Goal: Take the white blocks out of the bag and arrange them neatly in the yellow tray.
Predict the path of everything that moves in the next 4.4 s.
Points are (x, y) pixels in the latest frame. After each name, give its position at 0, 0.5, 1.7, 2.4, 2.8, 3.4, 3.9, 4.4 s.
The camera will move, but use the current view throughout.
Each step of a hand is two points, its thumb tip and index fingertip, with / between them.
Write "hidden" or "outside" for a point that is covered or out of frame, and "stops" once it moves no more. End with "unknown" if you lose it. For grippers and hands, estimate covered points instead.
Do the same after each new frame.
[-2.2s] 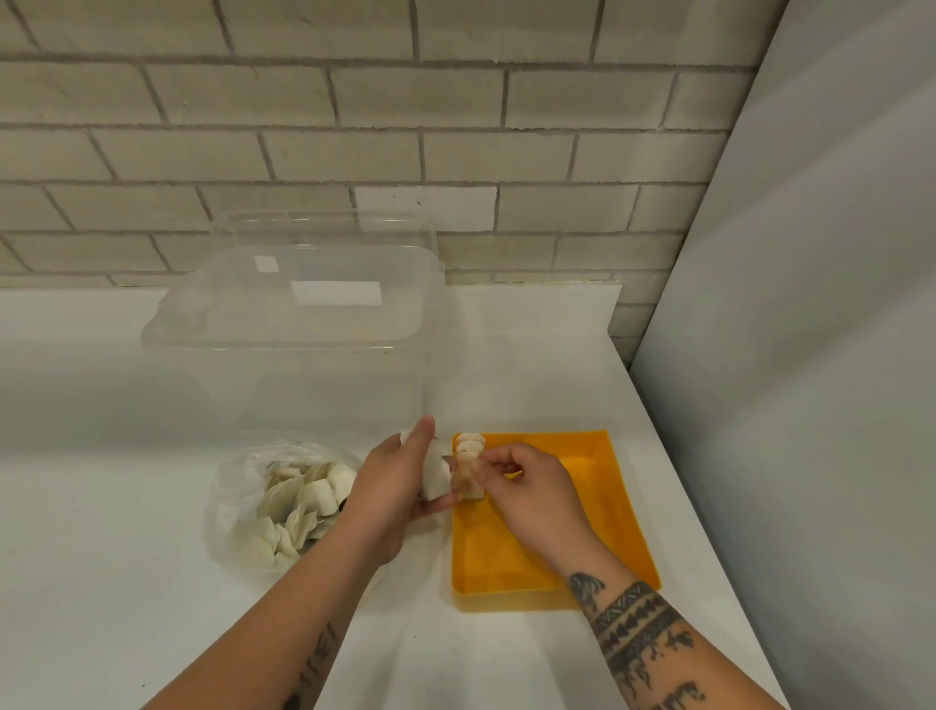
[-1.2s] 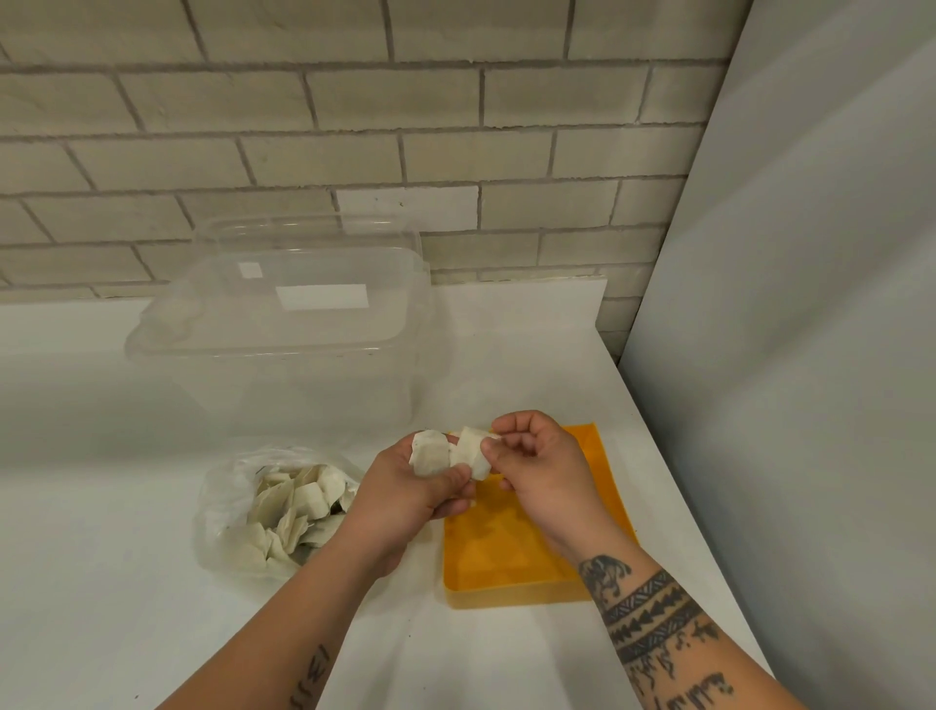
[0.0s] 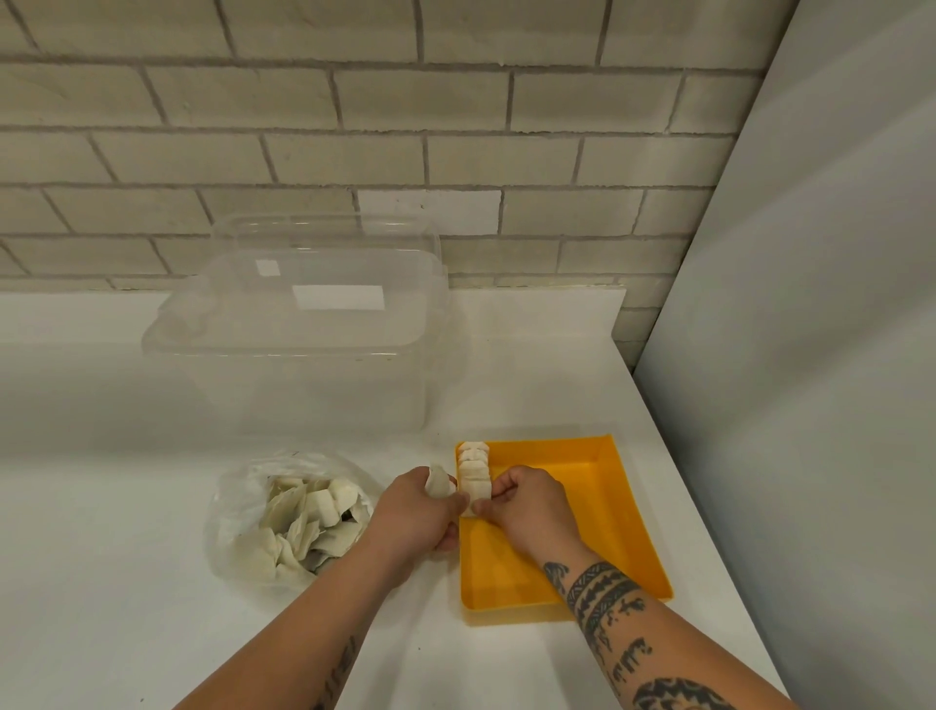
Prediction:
white sachet: (439, 482) (424, 466) (507, 454) (475, 499) (474, 498) (477, 513) stops
white sachet: hidden hidden hidden hidden hidden (452, 457) (483, 455) (501, 489)
white sachet: hidden hidden hidden hidden hidden hidden (444, 459) (430, 471)
left hand: (461, 492)/(457, 488) (452, 472)/(446, 465) (435, 458)/(444, 452) (459, 499)/(457, 489) (458, 500)/(456, 490) (453, 469)/(451, 426) (477, 467)/(467, 449) (452, 473)/(448, 465)
right hand: (469, 504)/(487, 495) (479, 493)/(499, 483) (502, 474)/(511, 477) (463, 515)/(492, 498) (470, 510)/(478, 501) (495, 449)/(490, 451) (487, 471)/(493, 472) (507, 499)/(518, 503)

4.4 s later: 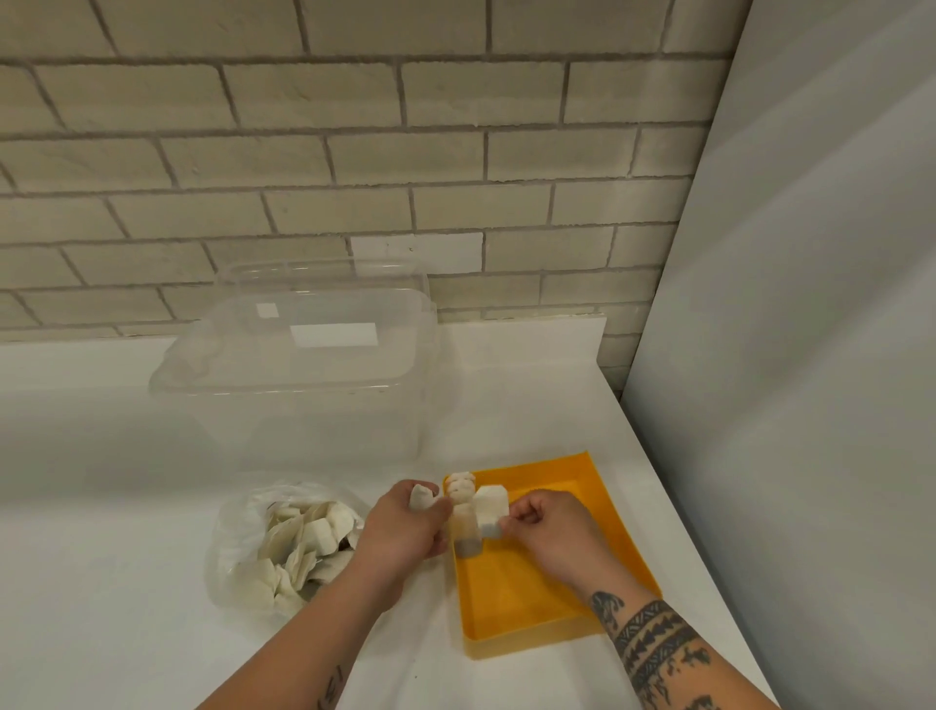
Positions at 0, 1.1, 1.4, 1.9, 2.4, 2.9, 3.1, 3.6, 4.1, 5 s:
white sachet: (490, 511) (469, 546) (469, 546) hidden hidden hidden hidden hidden hidden hidden
white sachet: (423, 498) (418, 491) (450, 487) (484, 533) (470, 548) stops
white sachet: hidden hidden hidden hidden hidden hidden hidden hidden (313, 520) (233, 477)
left hand: (444, 498)/(440, 491) (418, 488)/(437, 488) (448, 469)/(473, 463) (463, 535)/(460, 514) (446, 534)/(471, 519) (454, 527)/(472, 516) (455, 523)/(463, 511) (302, 452)/(319, 454) (261, 510)/(276, 500) (241, 476)/(250, 462)
right hand: (498, 522)/(508, 526) (485, 511)/(490, 504) (455, 500)/(454, 498) (484, 544)/(503, 547) (460, 560)/(486, 548) (475, 552)/(490, 537) (486, 540)/(500, 524) (363, 535)/(358, 543) (303, 529)/(310, 542) (307, 544)/(295, 538)

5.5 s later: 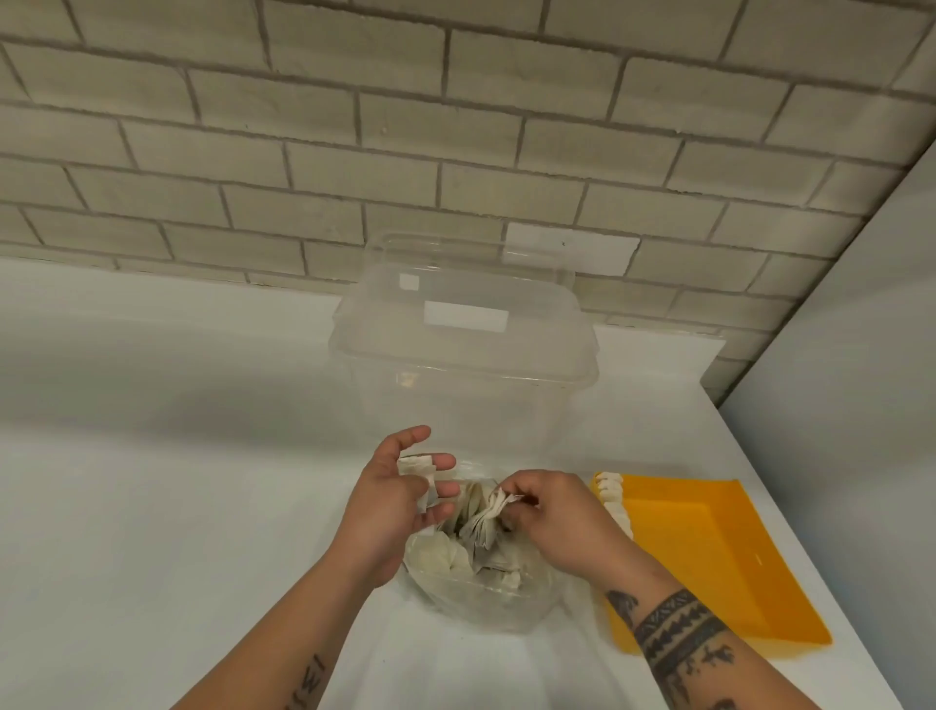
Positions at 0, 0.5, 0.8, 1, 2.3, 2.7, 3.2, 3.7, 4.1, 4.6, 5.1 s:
bunch of white sachets: (490, 517) (488, 520) (462, 473) (432, 461) (578, 485) (597, 491) (591, 520) (589, 524) (589, 519) (630, 503) (629, 505)
white sachet: hidden hidden hidden hidden (622, 465) (659, 524) (627, 551) (620, 562) (620, 567) (659, 575) (659, 575)
left hand: (422, 490)/(434, 436) (445, 448)/(456, 440) (469, 429)/(486, 450) (443, 448)/(457, 444) (612, 467)/(611, 469) (624, 492)/(614, 483) (613, 525)/(607, 515) (609, 526)/(608, 519) (608, 514)/(605, 508) (651, 495)/(645, 488) (663, 510)/(657, 498)
right hand: (505, 508)/(491, 510) (497, 508)/(496, 499) (470, 460)/(470, 447) (484, 437)/(482, 421) (625, 482)/(630, 493) (663, 538)/(684, 541) (627, 564)/(648, 565) (618, 567)/(640, 565) (621, 561)/(638, 556) (662, 522)/(659, 514) (668, 524)/(672, 529)

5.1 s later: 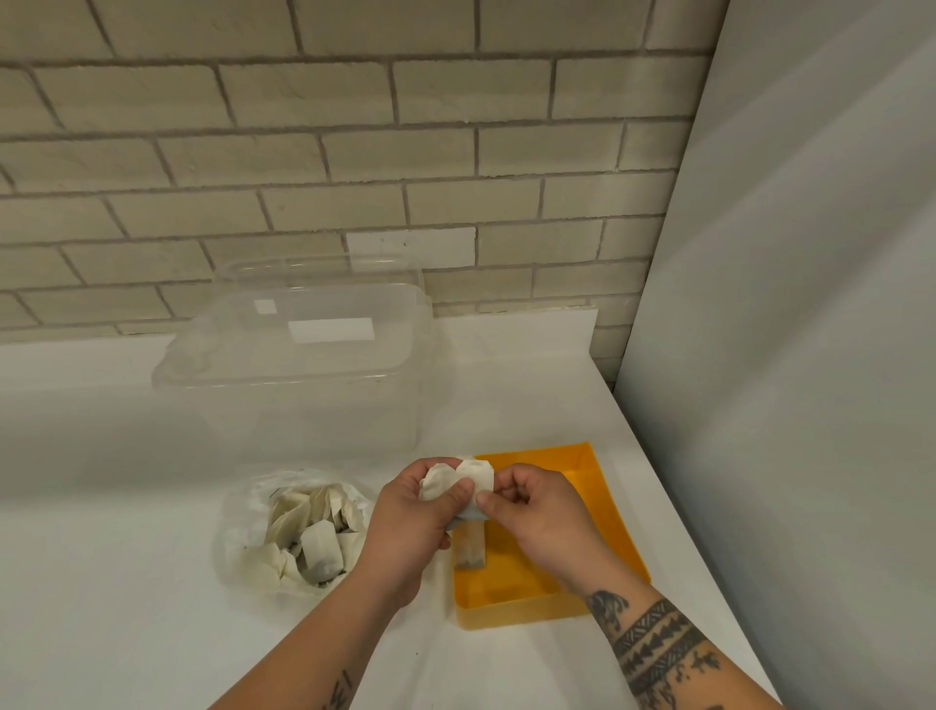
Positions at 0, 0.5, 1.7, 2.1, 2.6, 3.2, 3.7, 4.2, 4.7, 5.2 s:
bunch of white sachets: (437, 482) (428, 509) (426, 510) (432, 489) (438, 491) hidden hidden hidden (431, 510) (446, 500)
white sachet: (475, 486) (479, 541) (467, 549) (469, 552) (469, 552) (469, 552) hidden hidden hidden hidden
white sachet: hidden hidden hidden hidden (467, 472) (492, 482) (469, 558) stops
left hand: (470, 481)/(466, 470) (448, 498)/(450, 501) (451, 505)/(445, 500) (436, 471)/(440, 453) (470, 466)/(471, 466) (452, 474)/(452, 475) (456, 516)/(448, 513) (457, 514)/(450, 514) (438, 461)/(451, 456) (442, 454)/(451, 437)
right hand: (476, 493)/(481, 497) (482, 550)/(493, 545) (457, 567)/(483, 532) (490, 491)/(492, 490) (471, 486)/(486, 492) (500, 486)/(506, 492) (472, 569)/(486, 560) (459, 595)/(483, 563) (450, 501)/(447, 497) (467, 494)/(474, 487)

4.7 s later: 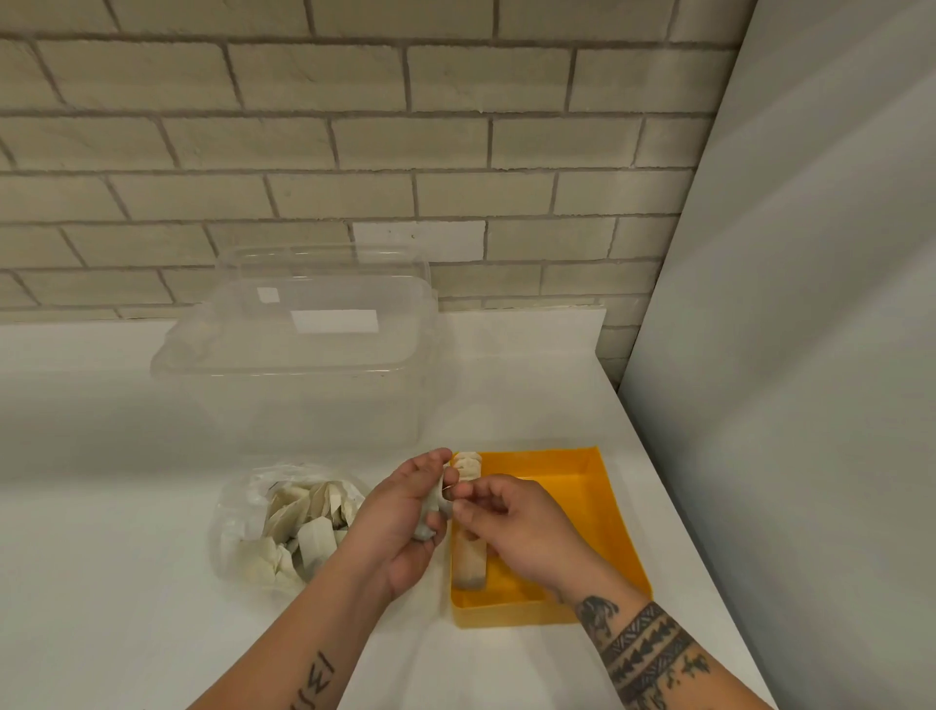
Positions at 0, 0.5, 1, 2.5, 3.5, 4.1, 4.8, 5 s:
white sachet: hidden hidden hidden hidden (483, 489) (482, 560) (472, 583) (472, 583)
white sachet: hidden (455, 496) (483, 479) (468, 573) (472, 580) hidden hidden hidden
left hand: (442, 460)/(455, 455) (446, 453)/(456, 435) (468, 467)/(472, 462) (456, 525)/(452, 523) (481, 497)/(486, 500) (451, 507)/(446, 494) (451, 527)/(451, 512) (453, 529)/(451, 514)
right hand: (453, 502)/(450, 498) (470, 495)/(478, 488) (488, 484)/(492, 492) (462, 587)/(491, 567) (493, 470)/(502, 482) (488, 576)/(506, 569) (468, 583)/(489, 575) (467, 591)/(486, 569)

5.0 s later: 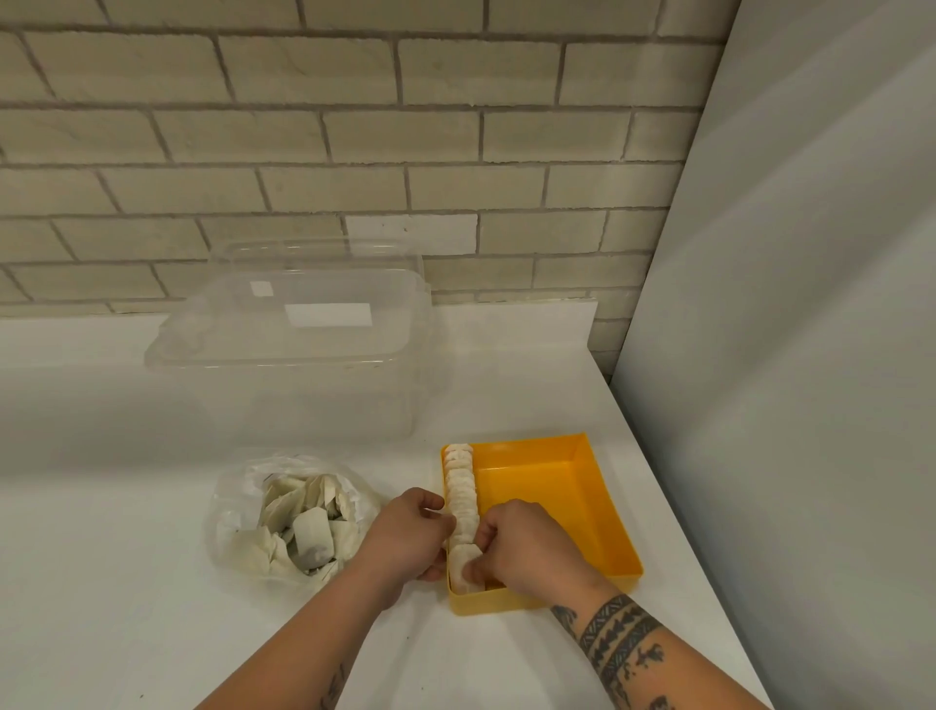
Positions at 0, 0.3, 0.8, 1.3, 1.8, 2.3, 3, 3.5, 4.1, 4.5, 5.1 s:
white sachet: (312, 537) (312, 537) (312, 537) (312, 537) (307, 528) (284, 459) (230, 485) (239, 498) (233, 506) (238, 502) (240, 509)
white sachet: hidden hidden hidden hidden hidden hidden (275, 499) (299, 489) (262, 444) (244, 445) hidden
white sachet: hidden hidden hidden hidden hidden hidden hidden hidden (276, 525) (293, 521) (255, 451)
left hand: (446, 516)/(444, 502) (446, 516)/(443, 490) (440, 497)/(439, 480) (292, 456)/(305, 461) (261, 473)/(276, 466) (246, 419)/(306, 437) (224, 454)/(238, 435) (232, 478)/(259, 433) (271, 434)/(291, 446) (245, 452)/(262, 437) (272, 448)/(290, 437)
right hand: (460, 576)/(478, 555) (474, 539)/(484, 507) (504, 504)/(490, 491) (335, 499)/(328, 501) (314, 524)/(314, 529) (278, 442)/(293, 445) (294, 497)/(274, 485) (320, 478)/(303, 471) (271, 430)/(271, 401) (298, 517)/(301, 519) (299, 420)/(291, 418)

